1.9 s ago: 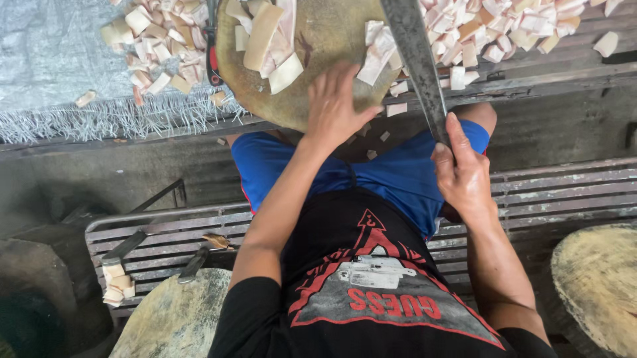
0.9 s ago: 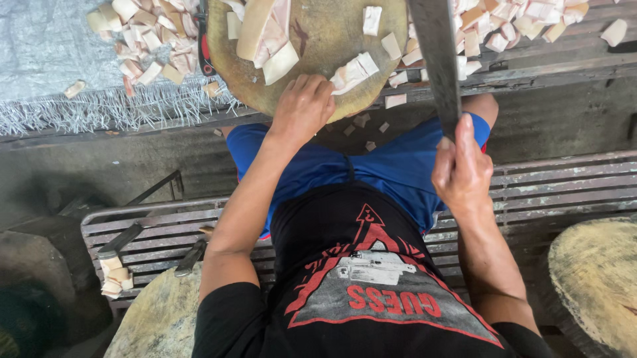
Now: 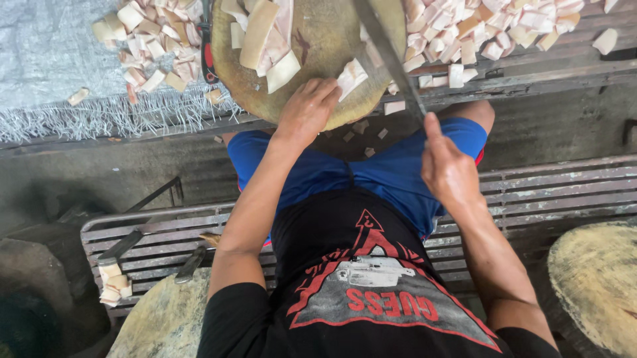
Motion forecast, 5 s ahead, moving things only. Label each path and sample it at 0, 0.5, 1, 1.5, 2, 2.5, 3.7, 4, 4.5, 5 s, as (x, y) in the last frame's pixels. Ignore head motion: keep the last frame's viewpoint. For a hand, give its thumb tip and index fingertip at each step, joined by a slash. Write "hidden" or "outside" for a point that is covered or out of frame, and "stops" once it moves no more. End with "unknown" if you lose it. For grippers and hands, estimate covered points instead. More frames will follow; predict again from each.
large machete-like knife: (391, 62) (387, 61) (368, 69) (367, 73) (432, 48) (404, 70) (426, 44) (436, 50) (478, 73) (454, 73)
ragged pale pork skin strip: (350, 78) (350, 82) (351, 78) (363, 53) hidden hidden hidden hidden hidden hidden
short white pork skin strip: (283, 72) (283, 72) (283, 72) (289, 66) (373, 57) (363, 81) hidden hidden hidden hidden
tan pork skin strip: (258, 34) (258, 34) (258, 34) (258, 34) (258, 34) (258, 34) (269, 25) (304, 26) (370, 86) (365, 92)
left hand: (329, 103)/(337, 88) (333, 100)/(341, 88) (334, 96)/(338, 92) (293, 82)/(274, 51) (349, 76)/(360, 61) (334, 95)/(344, 89) (266, 41)/(255, 20) (298, 45)/(303, 33) (352, 114)/(354, 76) (351, 118)/(351, 88)
right hand: (430, 148)/(433, 115) (429, 151)/(432, 121) (421, 157)/(421, 125) (431, 149)/(423, 119) (448, 114)/(458, 81) (440, 157)/(445, 127) (451, 117)/(453, 86) (455, 116)/(462, 87) (461, 149)/(485, 125) (449, 154)/(469, 126)

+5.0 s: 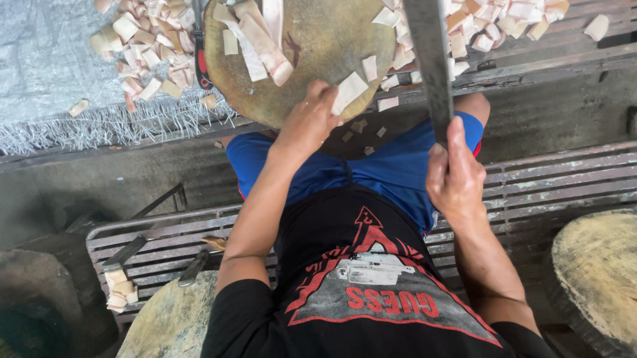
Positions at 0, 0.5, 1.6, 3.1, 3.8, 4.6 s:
large machete-like knife: (433, 70) (423, 65) (355, 76) (372, 63) (413, 61) (380, 60)
long pink pork skin strip: (266, 50) (266, 50) (259, 52) (343, 89) (343, 86) (335, 90)
left hand: (338, 119)/(335, 90) (346, 107)/(339, 94) (287, 68)/(260, 55) (317, 110)/(326, 96) (319, 108)/(328, 96) (325, 102)/(327, 95)
right hand: (435, 149)/(451, 121) (435, 147)/(449, 118) (418, 167)/(414, 138) (418, 149)/(419, 116) (425, 144)/(433, 116) (418, 150)/(422, 122)

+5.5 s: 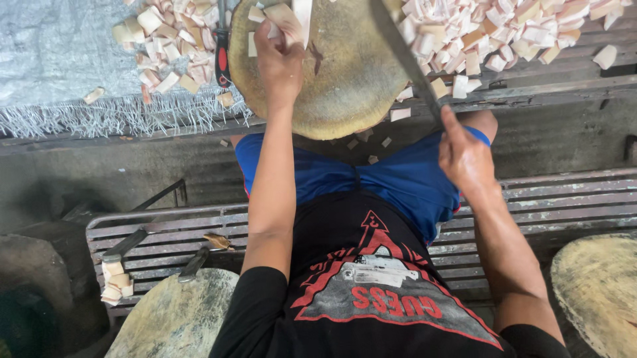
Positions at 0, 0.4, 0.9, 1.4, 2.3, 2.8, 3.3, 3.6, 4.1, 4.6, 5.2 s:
large machete-like knife: (406, 58) (424, 48) (436, 62) (411, 60) (388, 72) (390, 72) (437, 40) (434, 42) (433, 66) (414, 65) (446, 71)
pinkish-tan pork skin strip: (286, 24) (286, 18) (377, 72) (369, 79) (360, 91) (352, 96) hidden hidden hidden hidden hidden
straight pale pork skin strip: (303, 18) (303, 18) (303, 18) (303, 18) (303, 18) (303, 18) (308, 18) (337, 24) (373, 83) (372, 88) (377, 81)
left hand: (300, 34)/(272, 6) (291, 29)/outside (340, 106)/(364, 83) (344, 107)/(348, 96) (334, 106)/(345, 95) (327, 90)/(329, 77) (314, 48)/(294, 18) (334, 47)/(331, 18) (354, 90)/(357, 78) (350, 109)/(349, 87) (360, 100)/(358, 89)
right hand: (445, 139)/(445, 109) (453, 119)/(453, 89) (457, 135)/(467, 106) (442, 152)/(448, 120) (432, 163)/(434, 133) (429, 165)/(432, 137) (461, 112)/(462, 81) (459, 112)/(462, 79) (451, 134)/(464, 101) (445, 160)/(451, 128) (453, 155)/(467, 128)

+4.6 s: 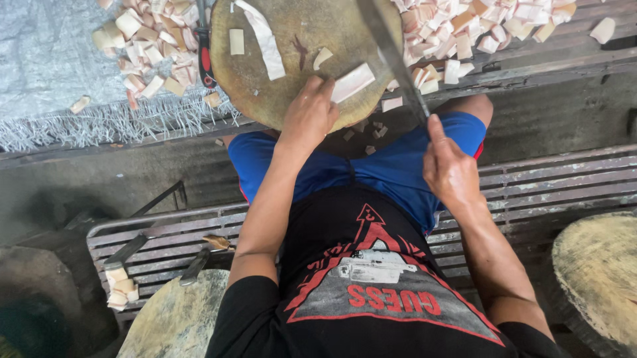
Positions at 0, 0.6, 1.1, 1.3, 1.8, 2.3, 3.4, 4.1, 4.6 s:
large machete-like knife: (393, 58) (426, 61) (424, 65) (359, 65) (357, 78) (346, 95) (402, 61) (383, 72) (350, 81)
curved white pork skin strip: (265, 37) (265, 37) (265, 37) (265, 37) (260, 36) (252, 40) (339, 97) stops
left hand: (333, 106)/(331, 83) (344, 96)/(341, 86) (347, 91)/(343, 82) (346, 92)/(341, 85) (288, 70)/(264, 51) (259, 67)/(245, 46) (315, 127)/(324, 105) (316, 119)/(325, 108) (321, 113)/(328, 103)
right hand: (432, 152)/(435, 119) (440, 147)/(450, 119) (433, 148)/(444, 121) (414, 159)/(413, 125) (413, 163)/(411, 131) (420, 153)/(407, 125) (436, 147)/(442, 119) (418, 157)/(422, 130) (409, 165)/(408, 136)

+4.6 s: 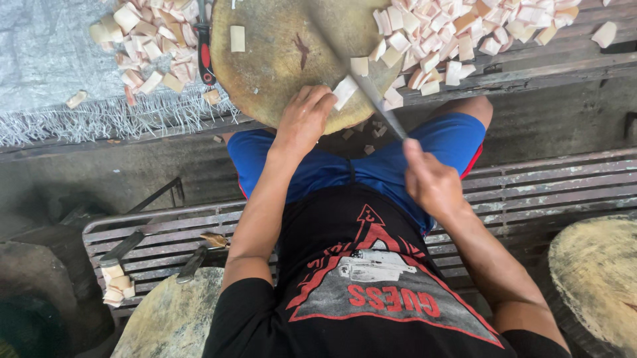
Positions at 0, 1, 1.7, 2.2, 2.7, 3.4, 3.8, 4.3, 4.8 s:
large machete-like knife: (356, 78) (429, 35) outside outside stops
left hand: (326, 109)/(333, 99) (337, 104)/(333, 87) outside unknown
right hand: (414, 165)/(415, 134) (430, 32)/outside outside unknown

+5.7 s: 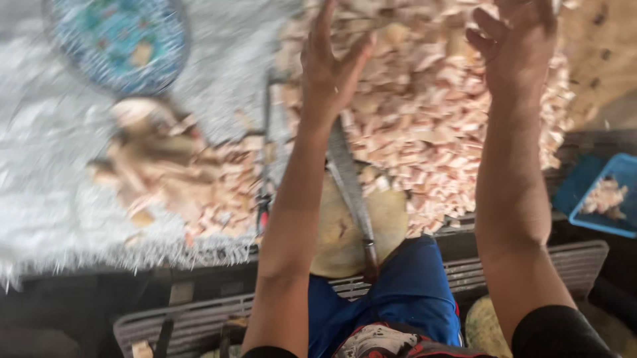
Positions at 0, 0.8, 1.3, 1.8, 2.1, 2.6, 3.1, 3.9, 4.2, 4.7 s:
bunch of pink pork skin strips: hidden outside outside (515, 6) (383, 84) (184, 187) (157, 196) (183, 184) (188, 190) (188, 193)
left hand: (374, 43)/(343, 0) outside outside outside (403, 107)/(357, 49) (192, 194)/(147, 198) (191, 215)/(158, 213) (207, 203)/(186, 195) (204, 209)/(188, 198) (199, 216)/(176, 208)

